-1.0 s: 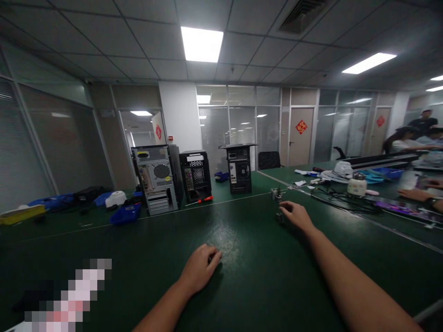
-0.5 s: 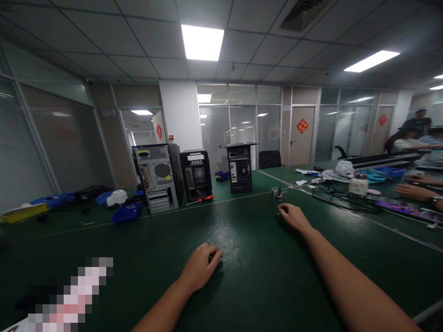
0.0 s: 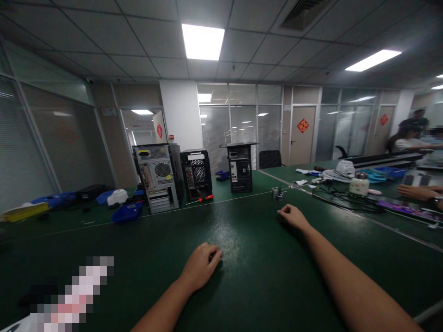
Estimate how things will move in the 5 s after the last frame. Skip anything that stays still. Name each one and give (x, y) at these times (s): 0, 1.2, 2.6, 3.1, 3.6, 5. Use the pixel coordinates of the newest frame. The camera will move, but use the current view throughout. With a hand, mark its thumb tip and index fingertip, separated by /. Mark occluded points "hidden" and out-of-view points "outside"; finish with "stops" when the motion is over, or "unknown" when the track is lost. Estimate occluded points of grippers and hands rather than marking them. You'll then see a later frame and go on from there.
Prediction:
small metal nut: (280, 215) (224, 249) hidden (279, 213) (279, 215) (278, 217)
right hand: (279, 211)/(281, 213) (225, 261)/(212, 243) (263, 216)/(262, 218) (278, 203)/(276, 205) (280, 207)/(278, 207) (277, 211)/(279, 212)

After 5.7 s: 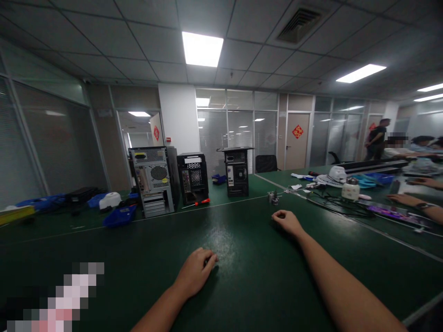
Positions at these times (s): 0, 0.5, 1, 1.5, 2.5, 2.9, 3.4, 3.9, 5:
small metal nut: (274, 220) (272, 220) (227, 249) (219, 255) hidden hidden (277, 221) stops
right hand: (273, 217)/(273, 218) (271, 224)/(270, 218) (230, 253)/(221, 245) (221, 265)/(209, 250) (236, 235)/(234, 235) (270, 214)/(268, 217) (279, 210)/(277, 210) (277, 215)/(275, 214) (276, 215)/(277, 217)

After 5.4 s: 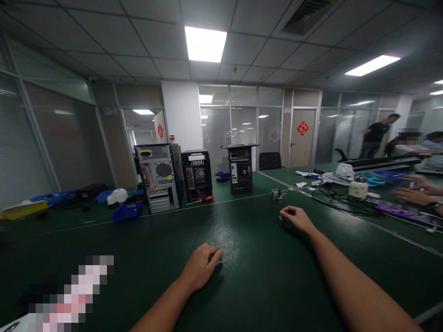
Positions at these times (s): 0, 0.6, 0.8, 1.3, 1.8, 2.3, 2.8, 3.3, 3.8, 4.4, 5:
small metal nut: (281, 219) (279, 219) (279, 219) (279, 220) (279, 220) (280, 220) (279, 218) (270, 219) (223, 253) (225, 249) hidden
right hand: (281, 213)/(281, 214) (279, 212)/(280, 215) (279, 212)/(280, 214) (280, 212)/(278, 213) (279, 213)/(277, 213) (278, 214)/(280, 216) (277, 215)/(277, 217) (271, 222)/(267, 215) (223, 265)/(217, 253) (228, 261)/(216, 245) (222, 263)/(219, 257)

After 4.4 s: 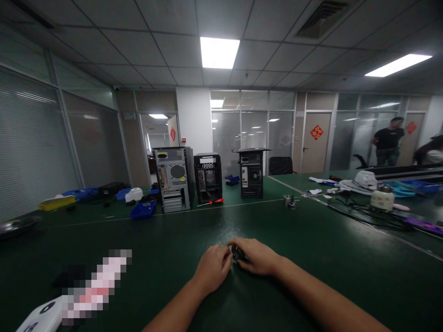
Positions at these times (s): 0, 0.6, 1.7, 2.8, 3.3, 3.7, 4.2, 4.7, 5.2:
small metal nut: (237, 253) hidden (289, 226) (288, 225) (288, 226) (261, 233) (233, 254) hidden hidden
left hand: (230, 255)/(230, 260) (233, 257)/(230, 267) (232, 256)/(228, 269) (231, 258)/(226, 269) (231, 258)/(226, 270) (231, 259)/(227, 267) (230, 258)/(229, 263) (228, 261)/(229, 259) (232, 258)/(231, 266)
right hand: (240, 265)/(228, 247) (235, 266)/(231, 260) (288, 215)/(287, 214) (289, 224)/(287, 224) (289, 226)/(287, 222) (262, 235)/(258, 230) (235, 267)/(223, 249) (246, 244)/(238, 233) (233, 263)/(232, 260)

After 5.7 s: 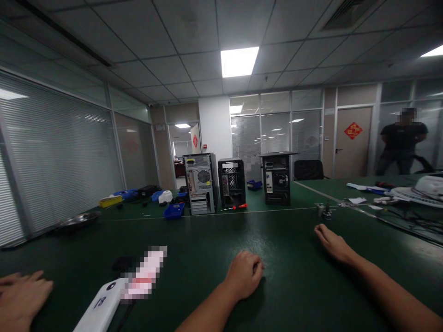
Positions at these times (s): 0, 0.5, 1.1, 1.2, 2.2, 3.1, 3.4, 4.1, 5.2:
small metal nut: hidden (327, 230) (319, 233) (318, 238) (325, 233) hidden hidden hidden (260, 258)
right hand: (316, 230)/(313, 233) (327, 228)/(326, 228) (320, 236)/(318, 232) (318, 240)/(316, 236) (324, 233)/(325, 233) (325, 231)/(325, 230) (325, 232)/(327, 235) unknown

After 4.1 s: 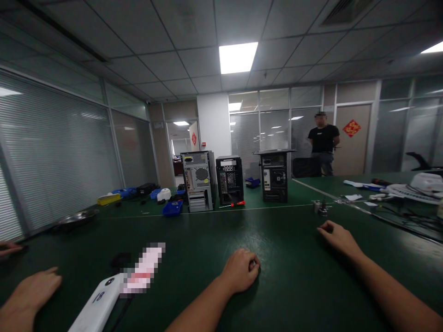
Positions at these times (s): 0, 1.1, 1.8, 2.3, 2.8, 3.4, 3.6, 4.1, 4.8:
left hand: (256, 267)/(259, 269) (255, 255)/(256, 260) (257, 261)/(259, 258) (258, 260)/(255, 270) (258, 260)/(255, 266) (257, 258)/(255, 265) (257, 258)/(256, 265) (258, 257)/(258, 269) (259, 258)/(257, 272)

